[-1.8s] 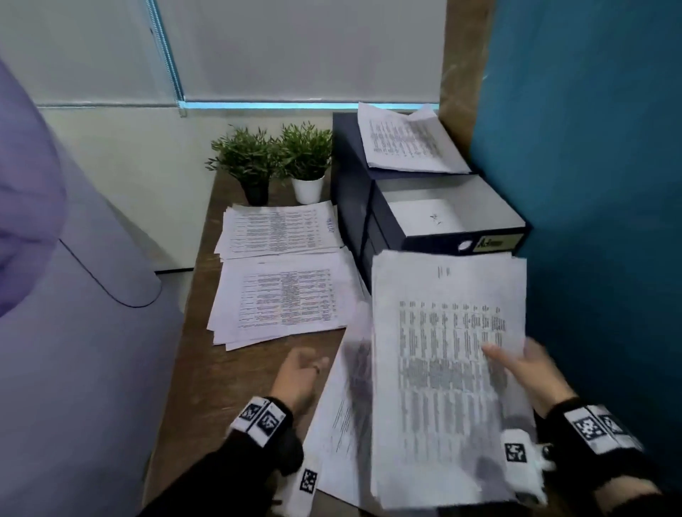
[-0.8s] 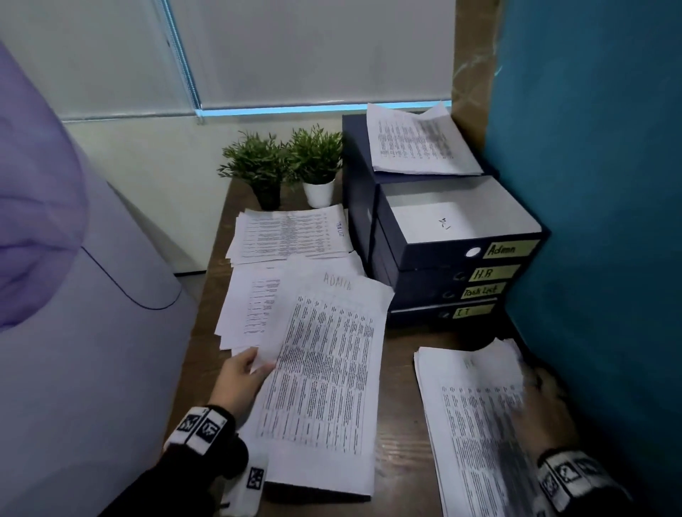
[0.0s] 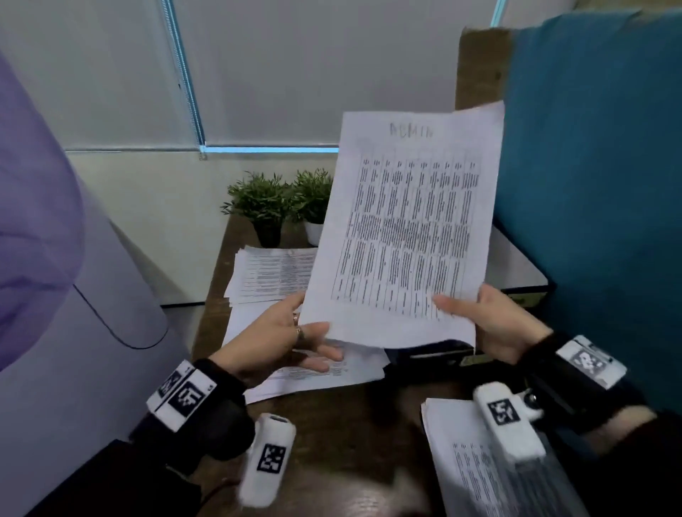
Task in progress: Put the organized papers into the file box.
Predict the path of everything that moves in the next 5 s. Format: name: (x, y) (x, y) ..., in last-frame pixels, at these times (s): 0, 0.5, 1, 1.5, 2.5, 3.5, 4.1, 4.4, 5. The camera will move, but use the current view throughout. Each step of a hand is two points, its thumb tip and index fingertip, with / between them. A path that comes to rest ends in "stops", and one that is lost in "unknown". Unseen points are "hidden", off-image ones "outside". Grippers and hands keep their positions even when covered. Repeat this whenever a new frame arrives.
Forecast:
printed sheet headed Admin: (405, 229) (426, 152) (421, 189) hidden hidden hidden hidden hidden hidden
Admin paper stack: (429, 196) (429, 196) (429, 196) (425, 180) (344, 373) (357, 455) (340, 414) (331, 432) (345, 430)
left hand: (330, 322)/(336, 294) (417, 264)/(408, 238) (431, 283)/(432, 273) (433, 280)/(427, 256) (289, 397)/(286, 379) (310, 402)/(337, 400) (261, 424)/(247, 415) (259, 457)/(250, 436) (272, 419)/(275, 409)
right hand: (437, 304)/(420, 287) (450, 180)/(460, 188) (446, 205)/(463, 200) (443, 204)/(451, 200) (370, 397)/(367, 373) (385, 367)/(369, 322) (420, 407)/(422, 388) (413, 435)/(410, 420) (370, 408)/(372, 396)

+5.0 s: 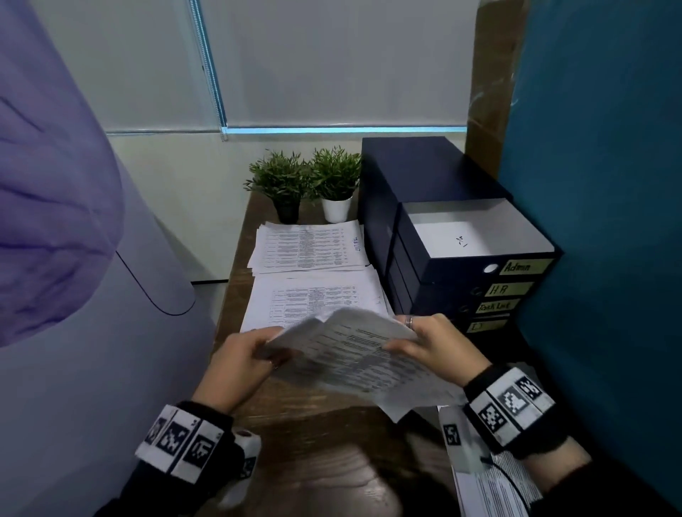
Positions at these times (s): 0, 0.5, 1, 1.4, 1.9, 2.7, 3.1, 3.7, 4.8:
Admin paper stack: (357, 360) (370, 352) (378, 359) (369, 397) (505, 254) (462, 222) (455, 228) (455, 228) hidden
navy drawer labeled Admin: (477, 242) (477, 242) (477, 242) (477, 242) (477, 242) (477, 242) (477, 242) (479, 242) (446, 211)
left hand: (294, 355)/(297, 346) (332, 342)/(330, 329) (333, 362)/(333, 357) (336, 349)/(356, 363) (317, 393)/(305, 358) (319, 434)/(310, 378) stops
right hand: (379, 348)/(381, 341) (403, 359)/(405, 341) (407, 378)/(424, 347) (428, 364)/(416, 352) (561, 284)/(552, 285) (484, 238)/(484, 234) (503, 244)/(515, 230) (496, 289)/(502, 250) (452, 218)/(451, 216)

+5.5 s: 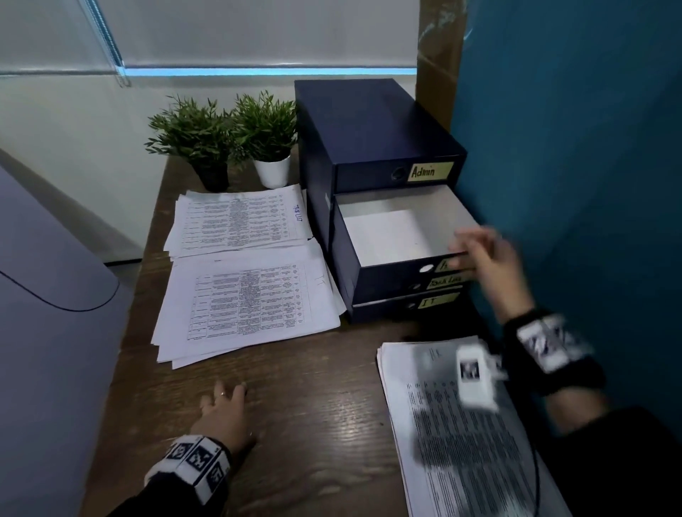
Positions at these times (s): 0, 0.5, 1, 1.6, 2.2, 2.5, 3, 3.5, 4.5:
HR paper stack: (460, 437) (444, 437) (441, 425) (328, 344) (318, 386) (293, 376) (311, 366) (313, 378) (327, 356)
left hand: (263, 434)/(245, 381) (410, 414)/(390, 386) (416, 414)/(413, 396) (290, 352)/(282, 328) (244, 357)/(278, 327) (195, 363)/(187, 353) (190, 346)/(175, 328) (244, 398)/(236, 385) (219, 358)/(208, 341)
right hand: (468, 242)/(458, 237) (453, 390)/(477, 364) (460, 387)/(501, 363) (368, 350)/(366, 322) (387, 289)/(347, 234) (386, 314)/(377, 305) (423, 351)/(411, 319) (383, 395)/(392, 368) (385, 340)/(381, 324)

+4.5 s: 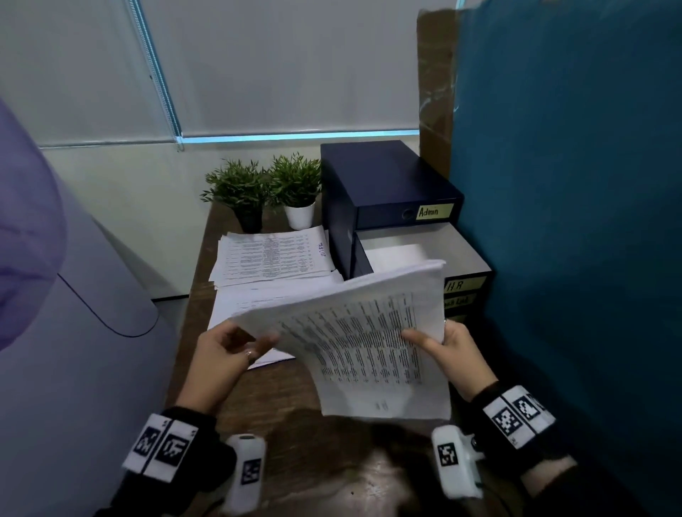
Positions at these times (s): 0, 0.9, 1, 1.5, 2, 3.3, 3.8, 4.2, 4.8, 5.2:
HR paper stack: (360, 339) (359, 352) (352, 339) (387, 323) (459, 269) (404, 237) hidden hidden hidden hidden
Task List paper stack: (273, 257) (273, 257) (273, 257) (273, 257) (273, 257) (273, 257) (273, 257) (271, 255) (263, 260) (262, 241)
navy drawer labeled HR: (424, 254) (424, 254) (424, 254) (424, 254) (424, 254) (410, 245) (403, 236) stops
left hand: (280, 341)/(274, 326) (319, 363)/(316, 362) (305, 343)/(301, 344) (292, 301)/(292, 283) (293, 415)/(275, 377) (294, 444)/(278, 382) (293, 441)/(279, 382) (263, 363)/(253, 337) (260, 359)/(253, 361) (255, 361)/(252, 364)
right hand: (403, 334)/(399, 321) (385, 370)/(398, 338) (409, 338)/(443, 288) (451, 300)/(442, 301) (496, 302)/(492, 299) (407, 278)/(420, 249) (405, 247)/(402, 231) (311, 254)/(319, 249) (304, 267)/(314, 265) (301, 239)/(301, 232)

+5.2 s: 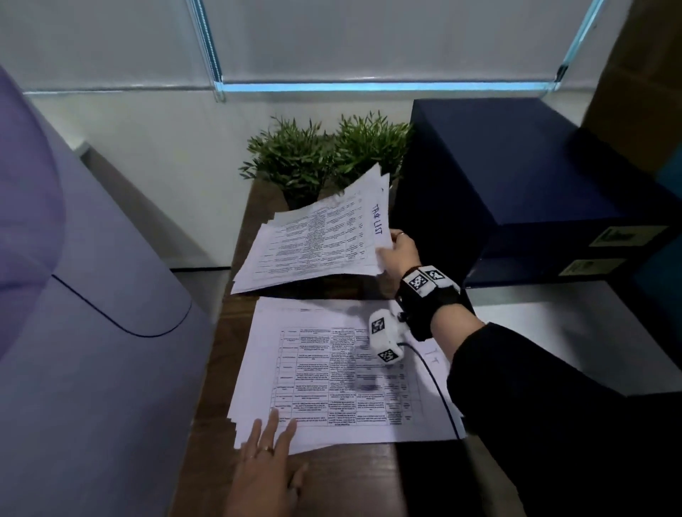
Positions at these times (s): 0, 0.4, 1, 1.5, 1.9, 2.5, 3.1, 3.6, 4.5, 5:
Task List paper stack: (318, 237) (333, 316) (438, 490) outside outside outside outside outside outside (643, 389)
left hand: (305, 445)/(298, 431) (146, 391)/(215, 362) outside outside outside outside outside outside outside outside/(362, 514)
right hand: (378, 249)/(377, 237) (495, 369)/(477, 334) outside outside outside outside outside outside outside outside

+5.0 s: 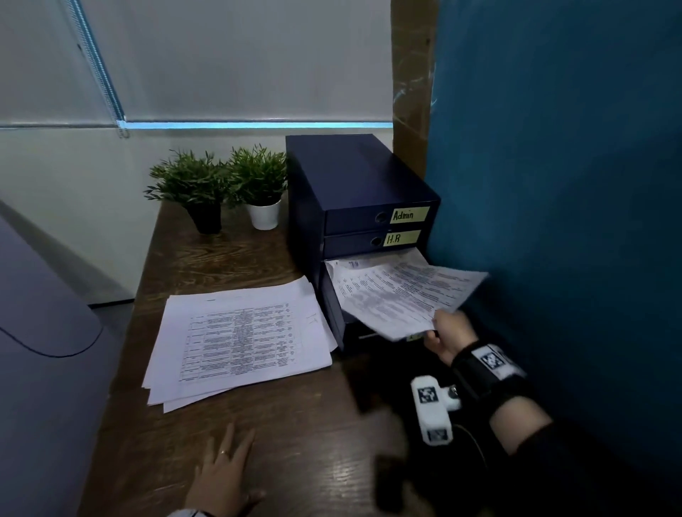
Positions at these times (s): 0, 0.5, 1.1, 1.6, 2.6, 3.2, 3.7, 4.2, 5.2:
Task List paper stack: (403, 293) (381, 276) (379, 279) hidden hidden hidden hidden hidden hidden
IT paper stack: (241, 341) (241, 341) (241, 341) (241, 341) (239, 338) (238, 355) (289, 380) (301, 391) (313, 394)
navy drawer labeled Task List: (368, 314) (368, 314) (392, 285) (368, 255) (372, 262) stops
left hand: (272, 490)/(252, 421) (270, 482)/(250, 419) (272, 485)/(252, 418) (274, 476)/(253, 411) (183, 356)/(176, 350) (148, 399)/(141, 391) (213, 417)/(204, 395) (214, 417)/(220, 424) (269, 416)/(267, 407)
right hand: (438, 323)/(425, 311) (395, 302)/(393, 290) (376, 330)/(391, 311) (349, 280)/(363, 258) (286, 358)/(297, 328) (324, 329)/(340, 296) (354, 395)/(361, 367) (369, 366)/(400, 302) (343, 396)/(342, 379)

